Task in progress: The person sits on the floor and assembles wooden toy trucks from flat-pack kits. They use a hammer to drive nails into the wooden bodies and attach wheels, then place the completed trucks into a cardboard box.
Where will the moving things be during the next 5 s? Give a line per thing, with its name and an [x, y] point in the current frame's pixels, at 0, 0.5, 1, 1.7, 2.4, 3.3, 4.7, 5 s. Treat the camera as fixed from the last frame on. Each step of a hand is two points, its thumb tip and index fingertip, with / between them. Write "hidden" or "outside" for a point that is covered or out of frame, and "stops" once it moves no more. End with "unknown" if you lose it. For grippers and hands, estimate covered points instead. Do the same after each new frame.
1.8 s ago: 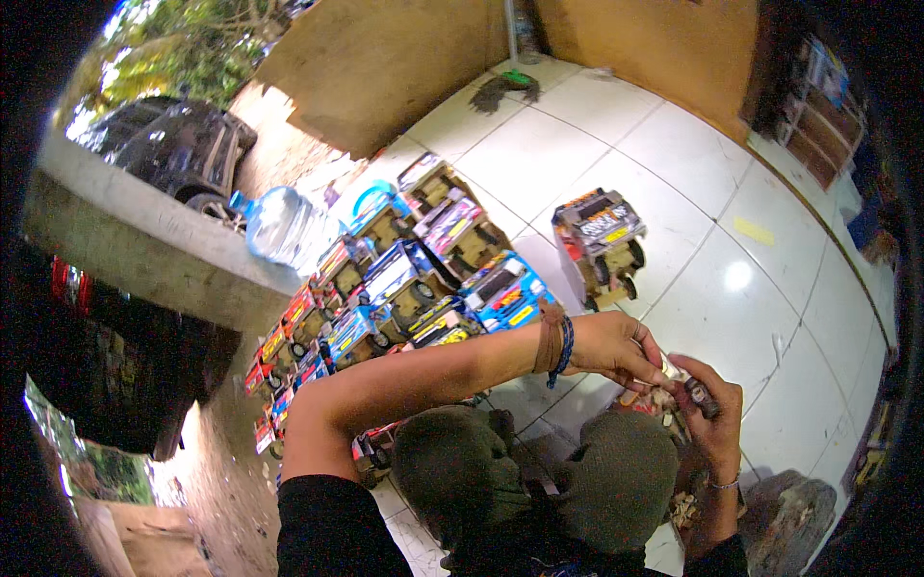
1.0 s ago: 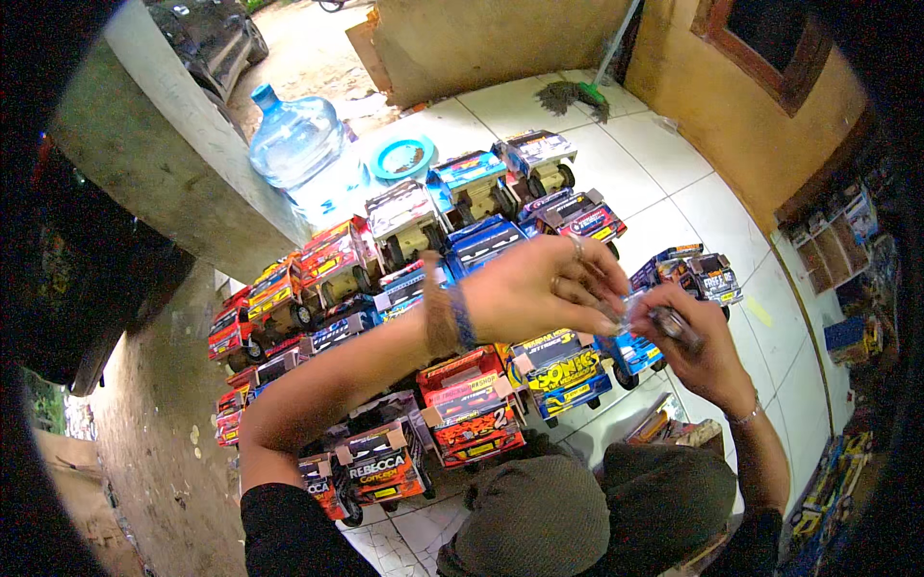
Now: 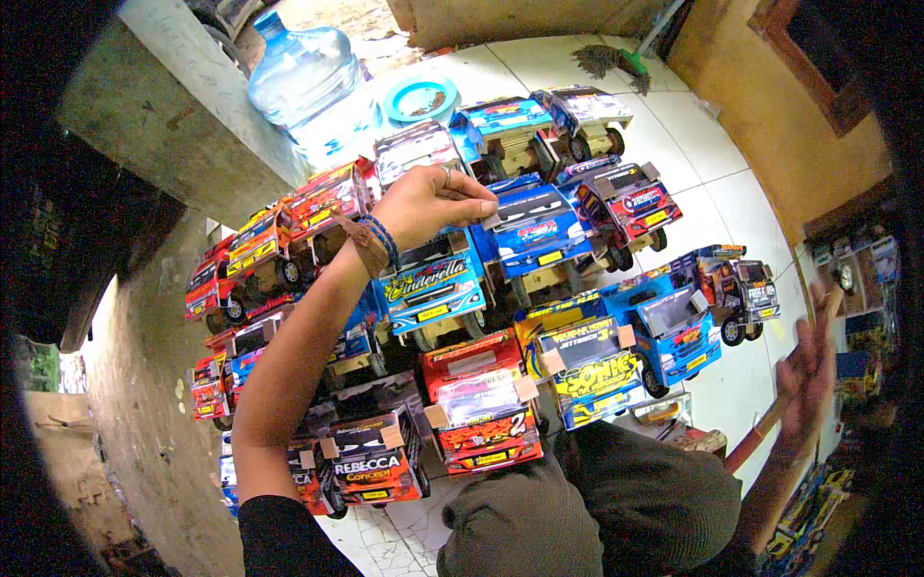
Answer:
hammer with wooden handle: [787, 392] [721, 251] [575, 240] [572, 241] [575, 247] [587, 232] [787, 425] [739, 571]
left hand: [488, 209]/[485, 204] [492, 207]/[490, 207] [492, 209]/[491, 206] [495, 212]/[494, 206] [495, 211]/[492, 207] [494, 211]/[494, 208] [457, 196]/[460, 185] [449, 195]/[456, 183]
right hand: [824, 320]/[826, 289] [715, 334]/[723, 279] [626, 298]/[598, 242] [627, 297]/[599, 246] [632, 302]/[602, 251] [642, 295]/[609, 241] [823, 407]/[820, 377] [765, 498]/[746, 521]

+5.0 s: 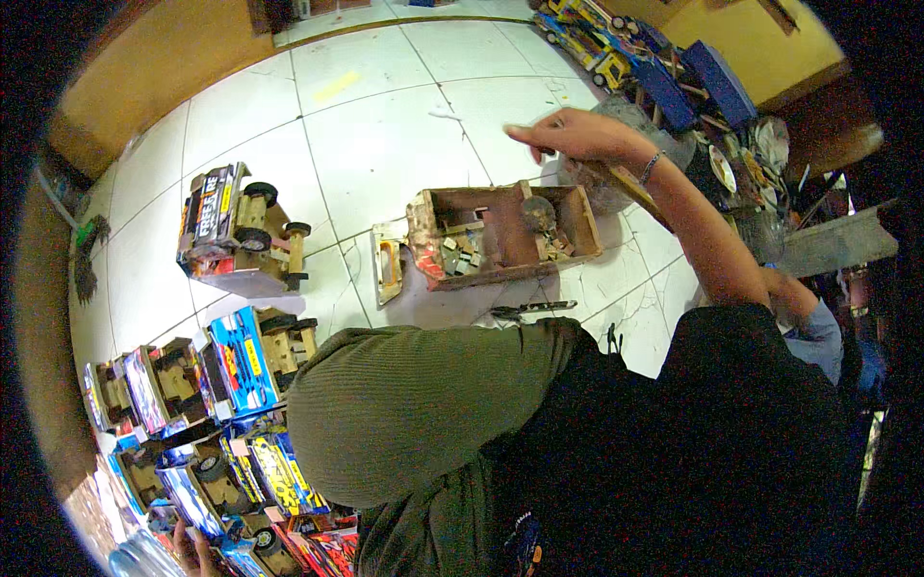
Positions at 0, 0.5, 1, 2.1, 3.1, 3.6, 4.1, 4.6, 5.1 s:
hammer with wooden handle: [621, 179] [586, 202] [570, 213] [383, 111] [161, 355] [299, 184] [205, 200] [221, 327] [210, 315]
small wooden mirror piece with nail: hidden hidden hidden [335, 177] [199, 472] [136, 530] [138, 508] [177, 560] outside
left hand: [193, 534]/[184, 522] [193, 534]/[185, 519] [193, 533]/[185, 521] [173, 536]/[157, 522] [216, 494]/[185, 466] [134, 535]/[131, 526] [138, 519]/[135, 505] [181, 572]/[171, 555] outside
right hand: [511, 146]/[545, 166] [553, 223]/[554, 221] [565, 221]/[570, 217] [354, 177]/[338, 166] [101, 377]/[113, 370] [209, 96]/[198, 84] [236, 260]/[219, 229] [280, 350]/[231, 332] [273, 333]/[230, 317]

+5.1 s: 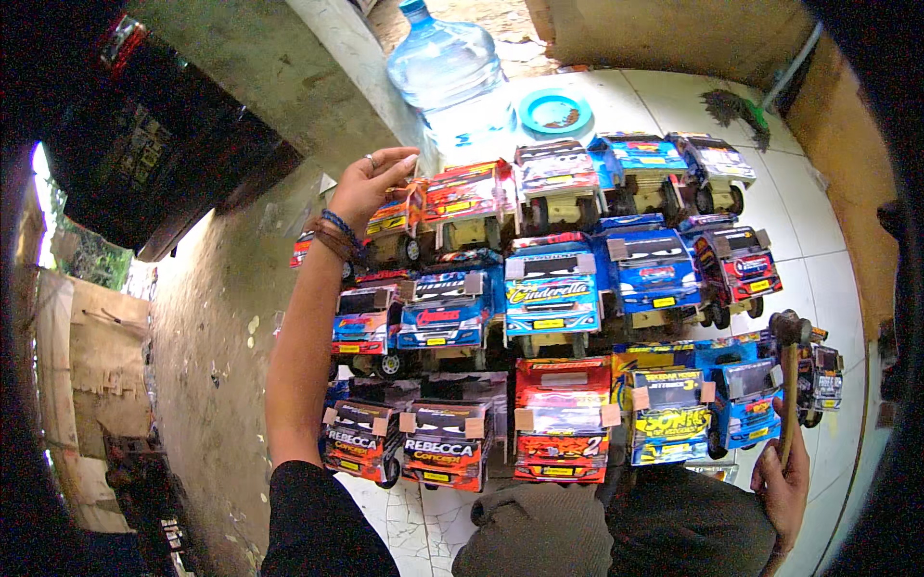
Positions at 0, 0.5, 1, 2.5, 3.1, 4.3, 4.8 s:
hammer with wooden handle: [790, 392] [783, 388] [816, 310] [753, 181] [743, 174] stops
small wooden mirror piece with nail: [416, 160] [387, 160] [627, 132] [684, 138] stops
left hand: [409, 162]/[414, 157] [382, 160]/[385, 155] [625, 132]/[617, 130] [686, 133]/[677, 130] stops
right hand: [766, 453]/[779, 405] [764, 442]/[775, 399] [803, 365]/[809, 331] [763, 213]/[762, 175] [753, 212]/[749, 173] stops

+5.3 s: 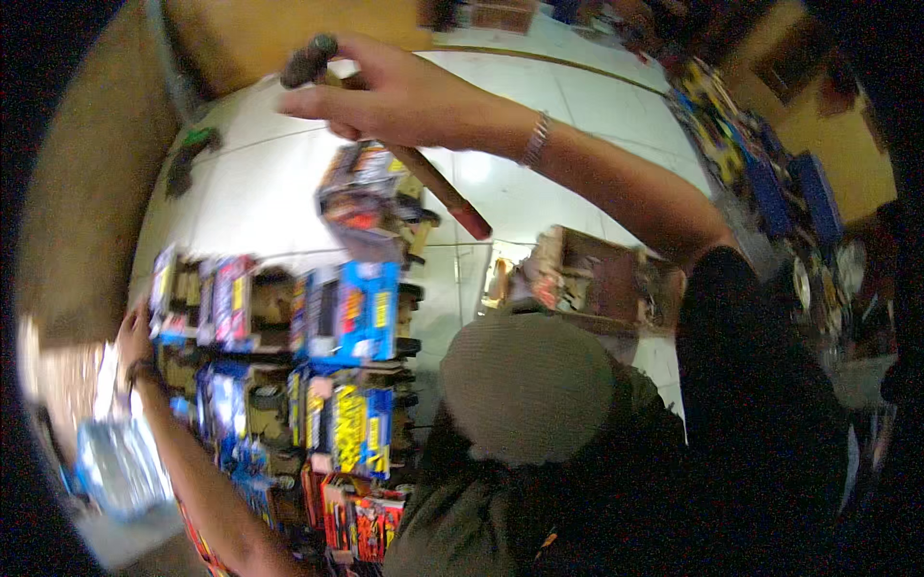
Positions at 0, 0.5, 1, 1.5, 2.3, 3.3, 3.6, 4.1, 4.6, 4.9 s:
hammer with wooden handle: [401, 151] hidden hidden hidden [340, 254] [461, 182] [541, 200] [540, 210] [563, 209] [561, 217]
small wooden mirror piece with nail: hidden hidden hidden [673, 249] [314, 313] [428, 250] [486, 232] [494, 235] [513, 221] [518, 220]
left hand: [143, 301]/[143, 304] [135, 301]/[136, 304] [135, 304]/[137, 305] [129, 304]/[132, 307] [321, 325]/[300, 297] [421, 253]/[409, 236] [483, 250]/[476, 246] [495, 241]/[478, 237] [509, 216]/[504, 222] [507, 217]/[501, 224]
right hand: [298, 117]/[313, 93] [667, 211]/[682, 219] [651, 299]/[649, 294] [679, 252]/[677, 247] [337, 307]/[334, 288] [429, 227]/[444, 223] [506, 226]/[498, 228] [523, 244]/[512, 234] [527, 234]/[535, 218] [528, 234]/[536, 218]

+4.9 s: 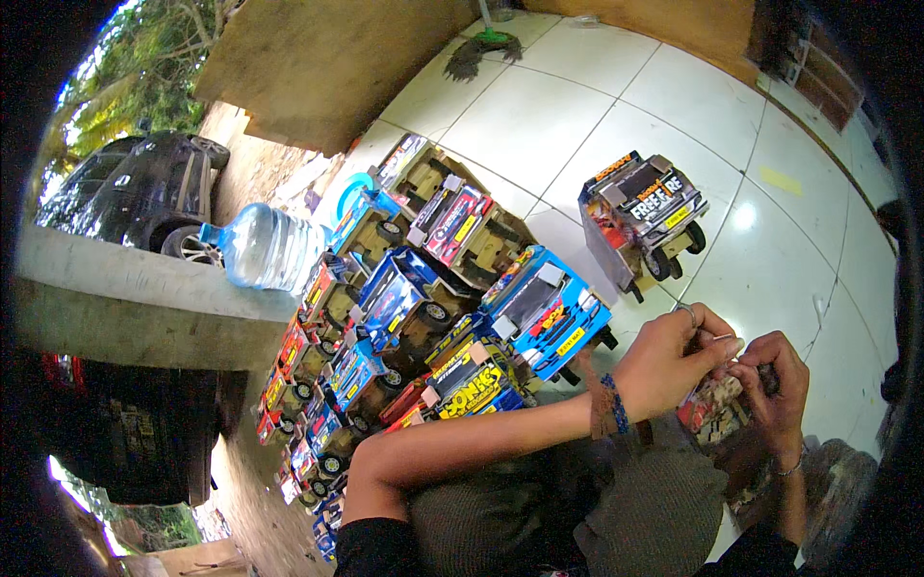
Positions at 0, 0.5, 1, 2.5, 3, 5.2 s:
hammer with wooden handle: [767, 379] [779, 363] [822, 413] [748, 548] [746, 545] hidden
small wooden mirror piece with nail: [738, 352] [714, 374] [713, 420] [721, 397] [713, 399] [713, 405]
left hand: [732, 346]/[724, 343] [709, 374]/[710, 352] [717, 429]/[718, 417] [720, 406]/[724, 396] [712, 404]/[717, 394] [714, 411]/[714, 403]
right hand: [735, 368]/[751, 362] [755, 366]/[759, 330] [809, 401]/[810, 396] [756, 495]/[755, 496] [754, 492]/[754, 490] [771, 498]/[769, 512]

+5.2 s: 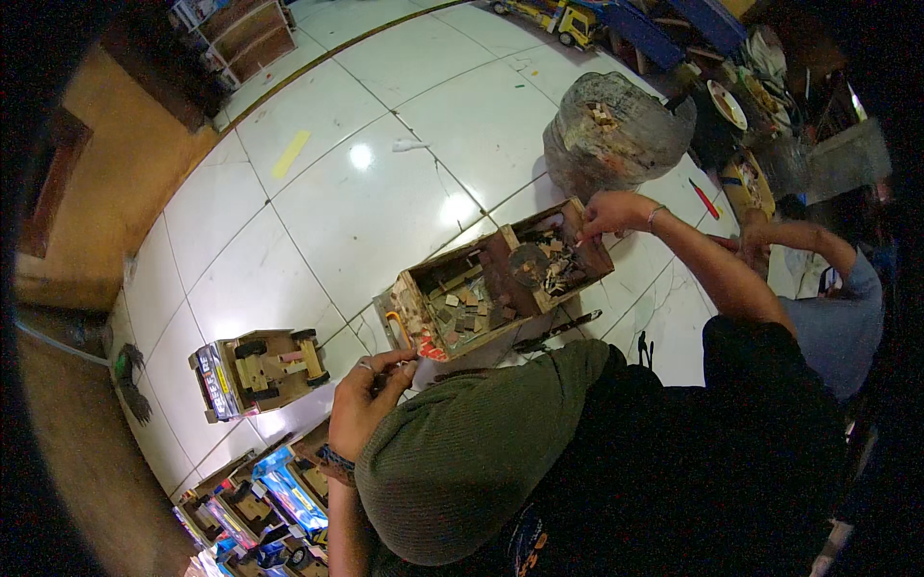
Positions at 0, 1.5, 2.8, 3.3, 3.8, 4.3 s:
hammer with wooden handle: hidden hidden [634, 283] [609, 291] [592, 296] [594, 292]
small wooden mirror piece with nail: [406, 366] [401, 381] [471, 299] [493, 309] stops
left hand: [409, 370]/[408, 360] [409, 392]/[402, 368] [481, 304]/[477, 292] [503, 313]/[492, 300] [509, 320]/[500, 309] [504, 317]/[490, 306]
right hand: [578, 242]/[596, 240] [553, 244]/[553, 235] [570, 232]/[568, 239] [571, 263]/[574, 252] [546, 237]/[554, 231] [545, 235]/[552, 222]

